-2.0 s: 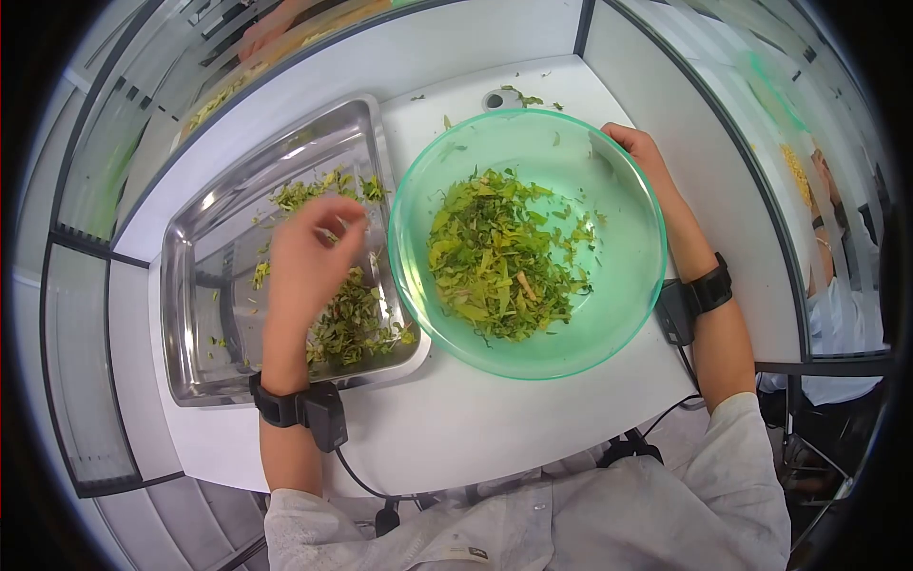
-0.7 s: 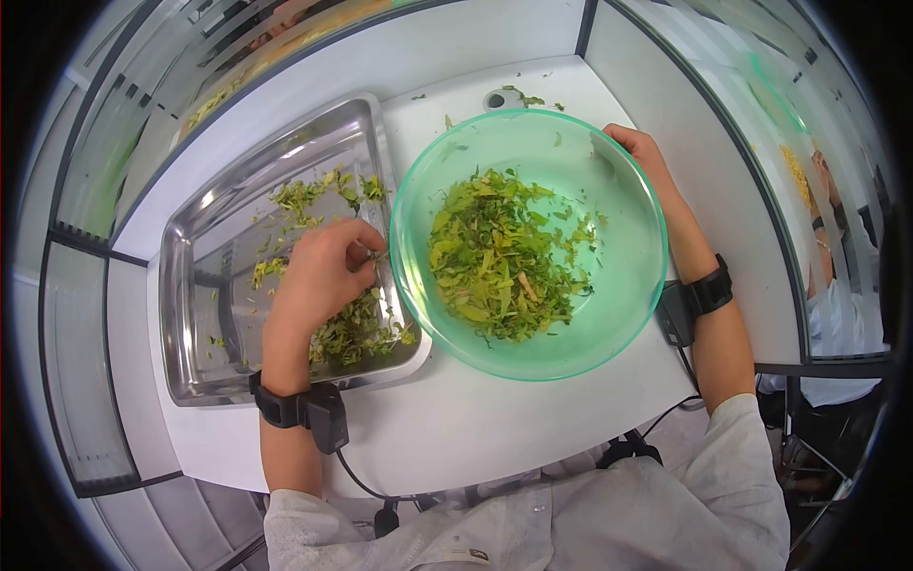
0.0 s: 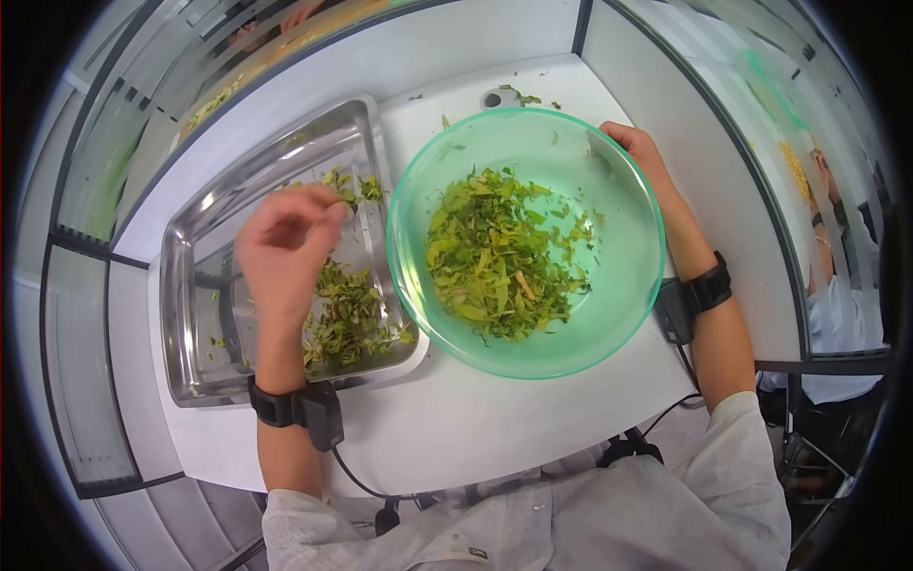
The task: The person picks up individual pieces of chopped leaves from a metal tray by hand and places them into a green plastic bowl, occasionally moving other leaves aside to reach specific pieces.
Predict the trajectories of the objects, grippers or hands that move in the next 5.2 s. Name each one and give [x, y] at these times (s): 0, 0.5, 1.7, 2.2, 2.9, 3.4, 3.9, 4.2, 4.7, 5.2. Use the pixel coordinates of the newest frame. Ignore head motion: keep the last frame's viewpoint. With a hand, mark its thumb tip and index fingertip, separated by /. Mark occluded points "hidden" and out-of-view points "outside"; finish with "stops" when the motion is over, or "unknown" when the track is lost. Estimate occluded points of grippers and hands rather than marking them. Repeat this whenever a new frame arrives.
small green leaf piece: hidden hidden hidden hidden hidden [374, 240] [355, 202] [342, 189] hidden hidden
left hand: [341, 228]/[332, 219] [363, 234]/[352, 202] [317, 197]/[310, 193] [351, 233]/[330, 222] [364, 250]/[365, 229] [369, 253]/[366, 231] [356, 218]/[351, 206] [343, 208]/[335, 188] [371, 227]/[368, 205] [363, 221]/[358, 207]

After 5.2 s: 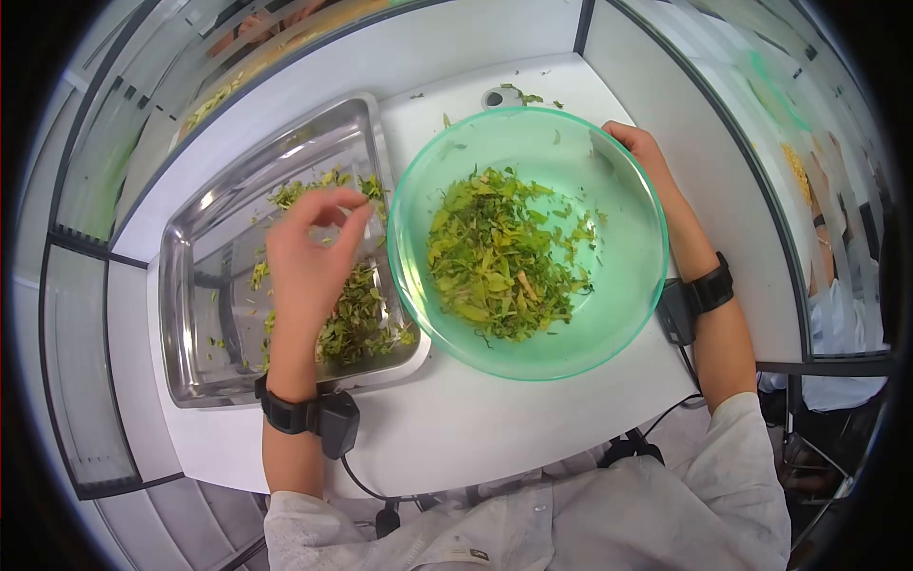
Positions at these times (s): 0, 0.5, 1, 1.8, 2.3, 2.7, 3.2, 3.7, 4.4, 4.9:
small green leaf piece: hidden hidden hidden [382, 249] [355, 208] [369, 216] [382, 218] [390, 223] [397, 224] [400, 229]
left hand: [363, 221]/[359, 206] [373, 232]/[373, 192] [376, 263]/[376, 243] [377, 256]/[370, 250] [344, 212]/[345, 200] [359, 221]/[360, 215] [372, 228]/[369, 216] [381, 230]/[377, 222] [391, 231]/[381, 220] [391, 233]/[382, 227]

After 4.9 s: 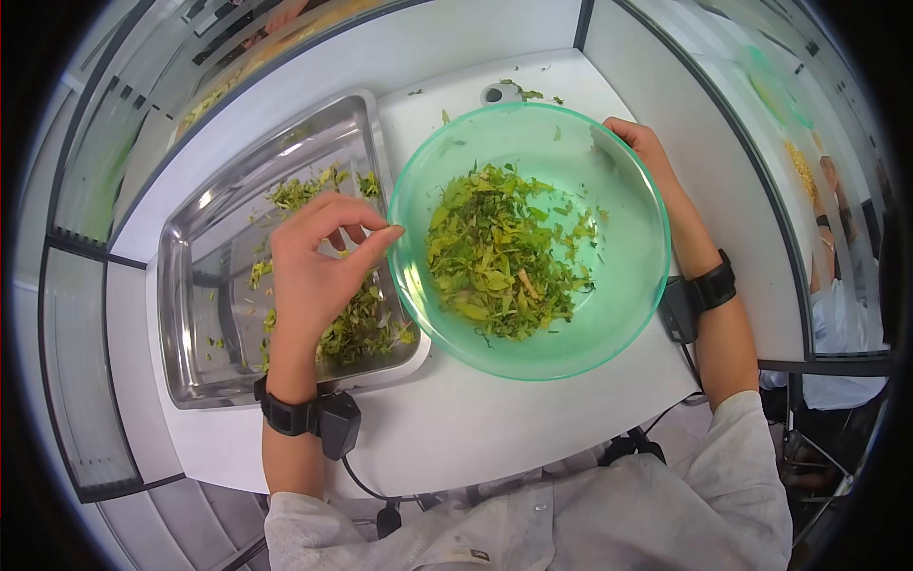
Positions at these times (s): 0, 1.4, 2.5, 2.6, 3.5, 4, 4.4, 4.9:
small green leaf piece: hidden [382, 245] [427, 261] hidden hidden hidden hidden hidden
left hand: [389, 232]/[380, 226] [379, 264]/[371, 245] [416, 274]/[406, 257] [418, 275]/[412, 257] [366, 222]/[361, 200] [372, 261]/[368, 253] [362, 263]/[364, 212] [376, 261]/[356, 204]

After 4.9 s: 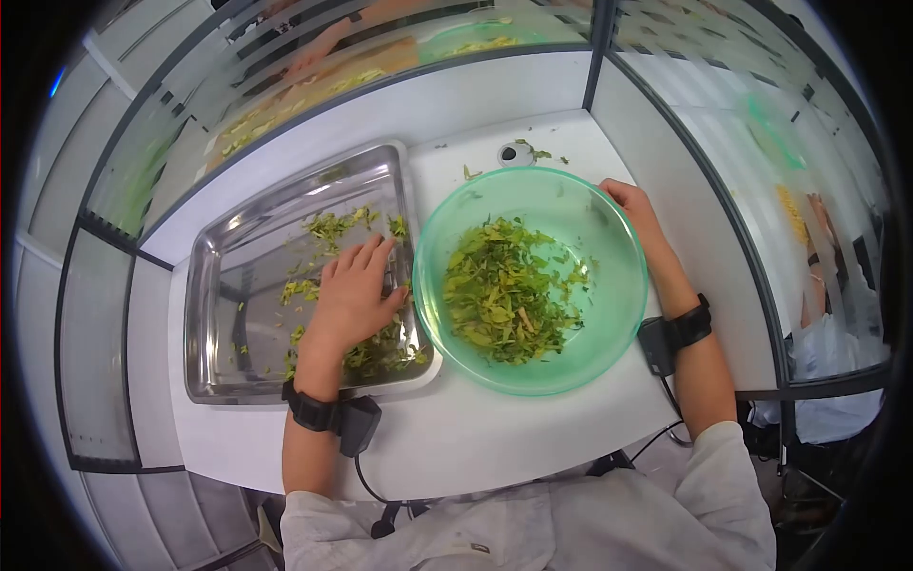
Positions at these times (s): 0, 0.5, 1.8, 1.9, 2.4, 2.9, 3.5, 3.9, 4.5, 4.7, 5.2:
small green leaf piece: hidden hidden hidden hidden hidden hidden hidden [407, 289] [427, 271] [441, 285] [441, 283]
left hand: [400, 292]/[386, 242] [393, 283]/[373, 255] [415, 267]/[419, 236] [393, 266]/[391, 218] [401, 298]/[404, 250] [399, 283]/[395, 239] [400, 287]/[396, 256] [400, 297]/[404, 277] [413, 275]/[418, 262] [423, 288]/[430, 276] [424, 286]/[432, 277]

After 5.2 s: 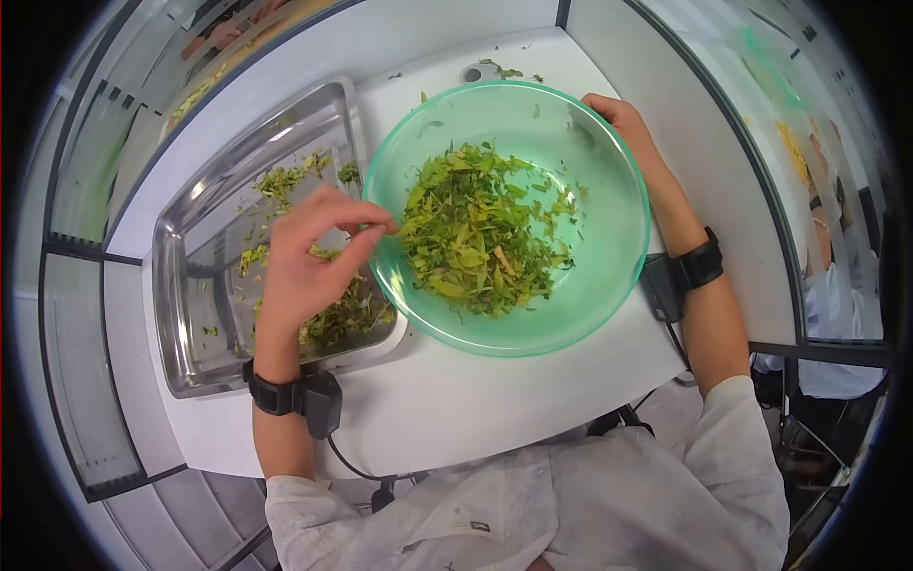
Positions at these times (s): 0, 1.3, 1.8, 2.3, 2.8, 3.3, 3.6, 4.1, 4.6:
small green leaf piece: hidden hidden hidden [349, 207] [393, 238] hidden hidden hidden hidden
left hand: [375, 234]/[381, 221] [356, 244]/[346, 196] [345, 228]/[345, 193] [342, 220]/[341, 202] [382, 240]/[375, 229] [343, 208]/[352, 173] [355, 239]/[357, 200] [364, 239]/[355, 225] [366, 230]/[353, 221]

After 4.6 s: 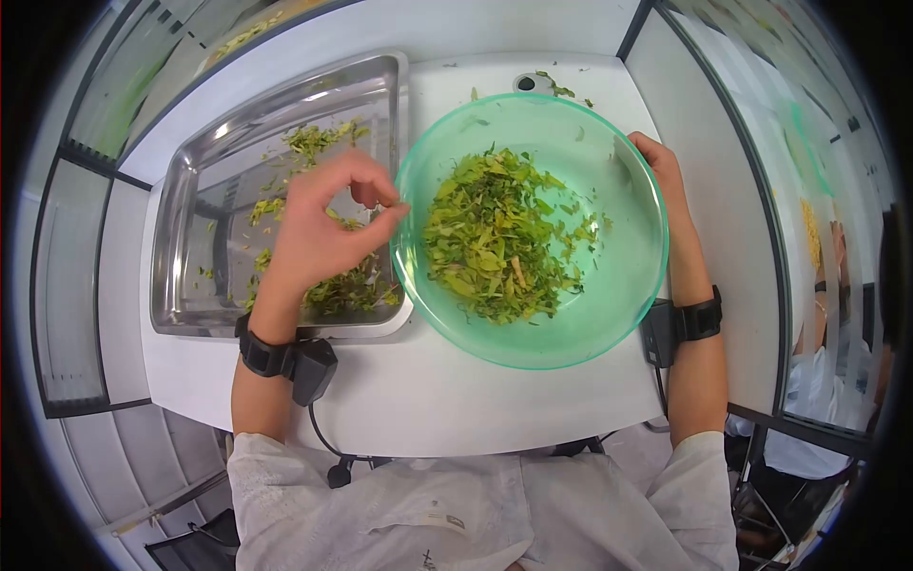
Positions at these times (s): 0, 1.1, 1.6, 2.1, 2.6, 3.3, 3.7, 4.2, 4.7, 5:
left hand: [396, 210]/[386, 198] [402, 258]/[434, 196] [382, 260]/[423, 184] [388, 265]/[427, 190] [386, 250]/[422, 193] [361, 203]/[382, 193] [377, 194]/[392, 178] [396, 213]/[398, 205] [358, 173]/[359, 167] [365, 214]/[358, 207]

